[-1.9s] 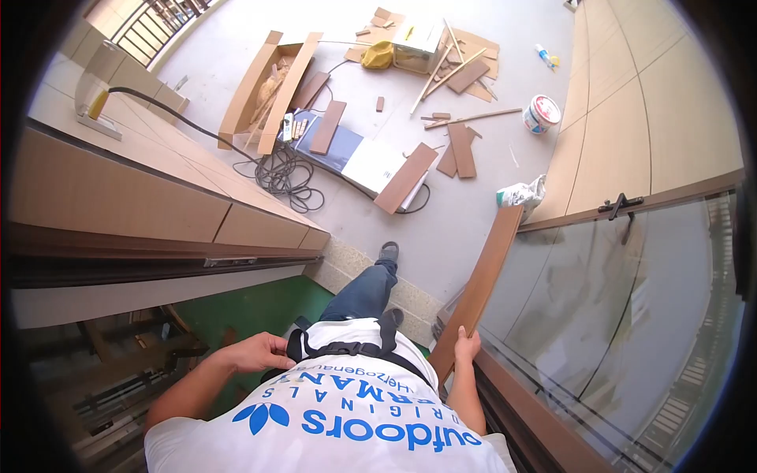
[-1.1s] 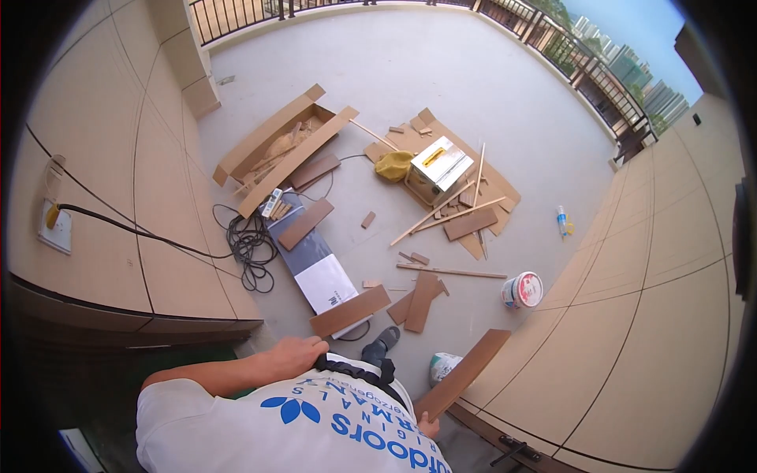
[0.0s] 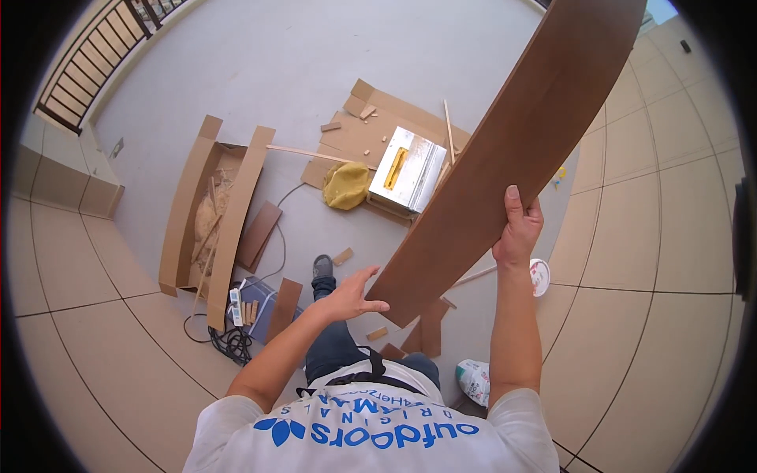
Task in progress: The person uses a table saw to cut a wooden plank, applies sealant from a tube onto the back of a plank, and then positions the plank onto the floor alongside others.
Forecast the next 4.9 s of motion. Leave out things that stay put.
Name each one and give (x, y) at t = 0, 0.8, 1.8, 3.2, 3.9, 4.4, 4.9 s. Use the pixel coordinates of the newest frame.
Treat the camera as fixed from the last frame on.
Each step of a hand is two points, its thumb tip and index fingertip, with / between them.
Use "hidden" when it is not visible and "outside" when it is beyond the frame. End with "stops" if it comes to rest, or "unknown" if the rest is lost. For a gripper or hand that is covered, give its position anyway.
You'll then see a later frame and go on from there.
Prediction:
long brown wooden plank: (520, 148) (350, 131) (390, 150) (411, 114) (414, 108) (410, 119) (406, 131)
left hand: (385, 296)/(376, 268) (316, 184)/(305, 189) (371, 176)/(357, 173) (407, 138)/(394, 130) stops
right hand: (513, 185)/(511, 173) (368, 319)/(377, 327) (415, 229)/(416, 233) (442, 140)/(449, 137) (435, 135)/(441, 139) (433, 188)/(439, 192) (433, 187)/(437, 192)

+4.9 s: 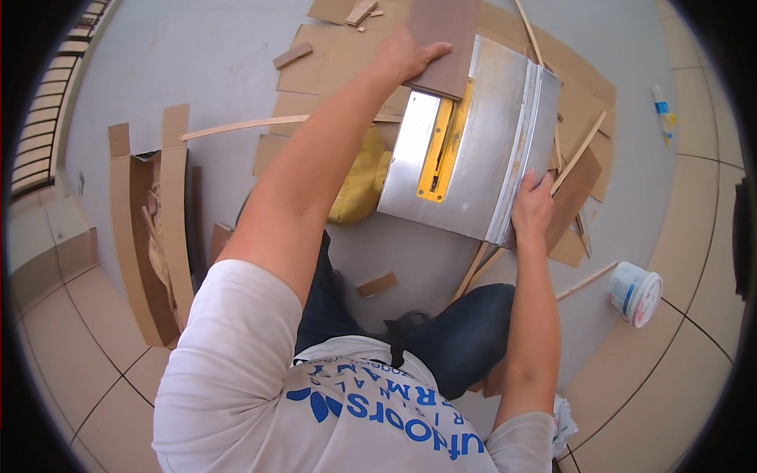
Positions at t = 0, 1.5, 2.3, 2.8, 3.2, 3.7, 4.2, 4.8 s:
long brown wooden plank: (445, 26) (446, 75) (447, 81) (446, 82) stops
left hand: (449, 49)/(406, 37) (446, 52)/(407, 34) (446, 56)/(410, 37) (445, 57)/(406, 39) (446, 60)/(405, 42) (446, 63)/(404, 42) (447, 68)/(411, 43) (442, 75)/(404, 52)

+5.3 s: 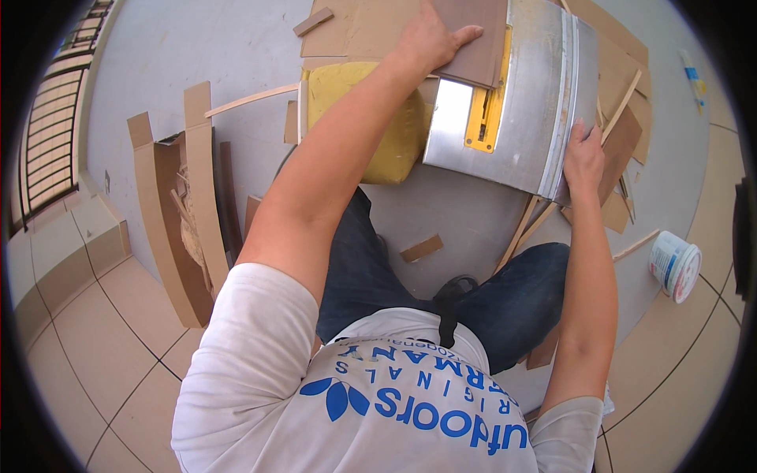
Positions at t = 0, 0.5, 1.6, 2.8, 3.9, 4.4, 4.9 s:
long brown wooden plank: (479, 28) (477, 25) (468, 30) (464, 47) (466, 52) (458, 44) (463, 38)
left hand: (476, 29)/(431, 6) (475, 37)/(430, 12) (472, 62)/(423, 35) (471, 83)/(420, 51) (466, 100)/(422, 69) (461, 99)/(412, 71) (463, 101)/(415, 73)

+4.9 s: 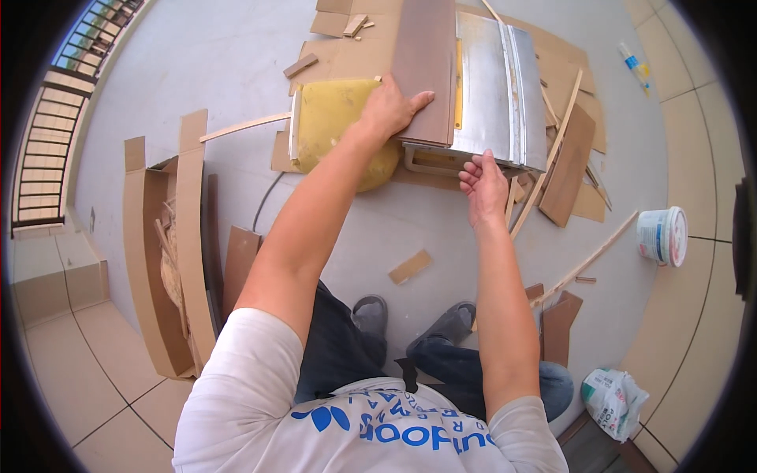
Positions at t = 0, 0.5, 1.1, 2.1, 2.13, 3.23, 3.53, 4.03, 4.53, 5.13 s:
long brown wooden plank: (426, 47) (428, 43) (428, 51) (428, 63) (428, 64) (428, 76) (422, 71) (426, 80) (424, 89) (425, 105)
left hand: (432, 96)/(391, 84) (432, 101)/(391, 88) (431, 113)/(389, 93) (427, 138)/(390, 118) (427, 139)/(389, 119) (423, 170)/(384, 142) (418, 90)/(383, 82) (428, 97)/(397, 85) (425, 112)/(392, 99) (425, 124)/(394, 112)
right hand: (489, 150)/(473, 162) (451, 133)/(433, 157) (449, 149)/(434, 164) (445, 176)/(433, 194) (445, 177)/(433, 196) (442, 214)/(429, 231) (440, 216)/(428, 235) (441, 228)/(428, 246) (436, 246)/(425, 266) (436, 265)/(423, 282)

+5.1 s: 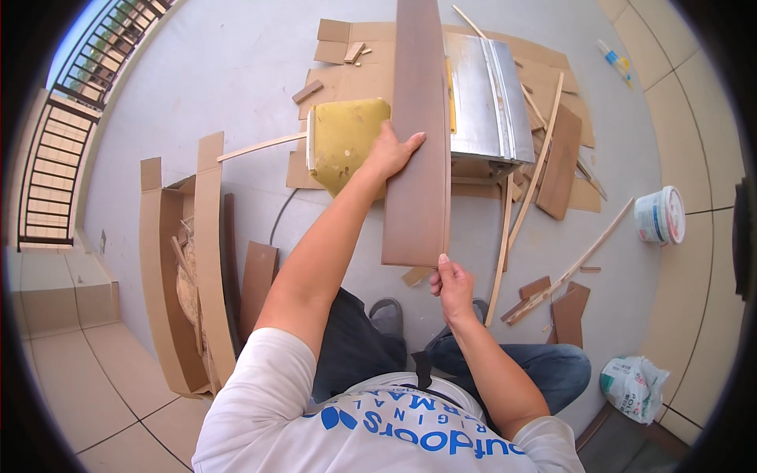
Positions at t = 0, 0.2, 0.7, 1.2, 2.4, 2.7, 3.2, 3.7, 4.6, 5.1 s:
long brown wooden plank: (420, 116) (417, 117) (419, 126) (417, 126) (417, 146) (419, 150) (418, 156) (419, 169) (420, 186) (418, 198)
left hand: (421, 133)/(393, 126) (414, 106)/(389, 104) (423, 107)/(394, 102) (421, 110)/(393, 105) (421, 135)/(392, 126) (421, 138)/(393, 130) (420, 127)/(395, 123) (419, 145)/(393, 136) (425, 145)/(399, 143) (422, 153)/(395, 148)
right hand: (443, 255)/(432, 274) (440, 256)/(431, 276) (442, 270)/(432, 290) (446, 255)/(435, 274) (437, 257)/(434, 270) (438, 264)/(435, 277) (436, 275)/(435, 289) (435, 293)/(434, 306) (436, 314)/(432, 321) (434, 327)/(432, 334)

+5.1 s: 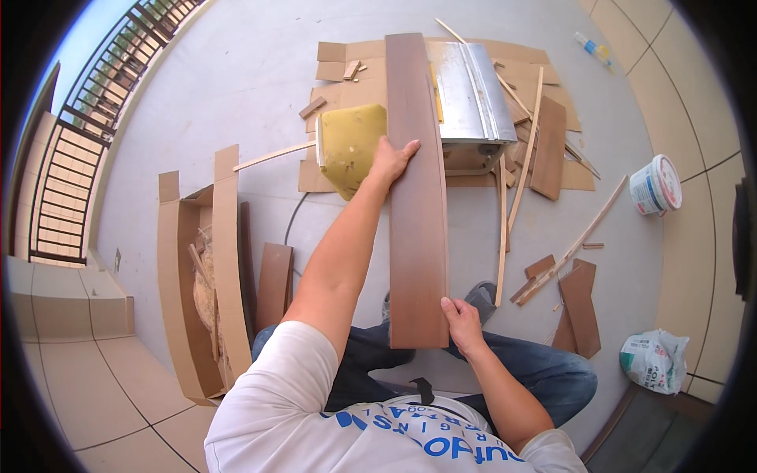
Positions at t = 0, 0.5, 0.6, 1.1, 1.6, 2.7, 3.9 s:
long brown wooden plank: (418, 180) (418, 189) (418, 192) (417, 199) (418, 210) (417, 218) (417, 240)
left hand: (418, 143)/(395, 142) (420, 154)/(395, 152) (419, 155)/(394, 153) (419, 164)/(393, 160) (419, 174)/(394, 169) (420, 186)/(393, 182) (420, 203)/(394, 198)
right hand: (443, 298)/(442, 309) (443, 311)/(442, 321) (442, 313)/(443, 323) (442, 323)/(443, 333) (440, 334)/(440, 341) (439, 350)/(439, 356) (437, 362)/(437, 365)

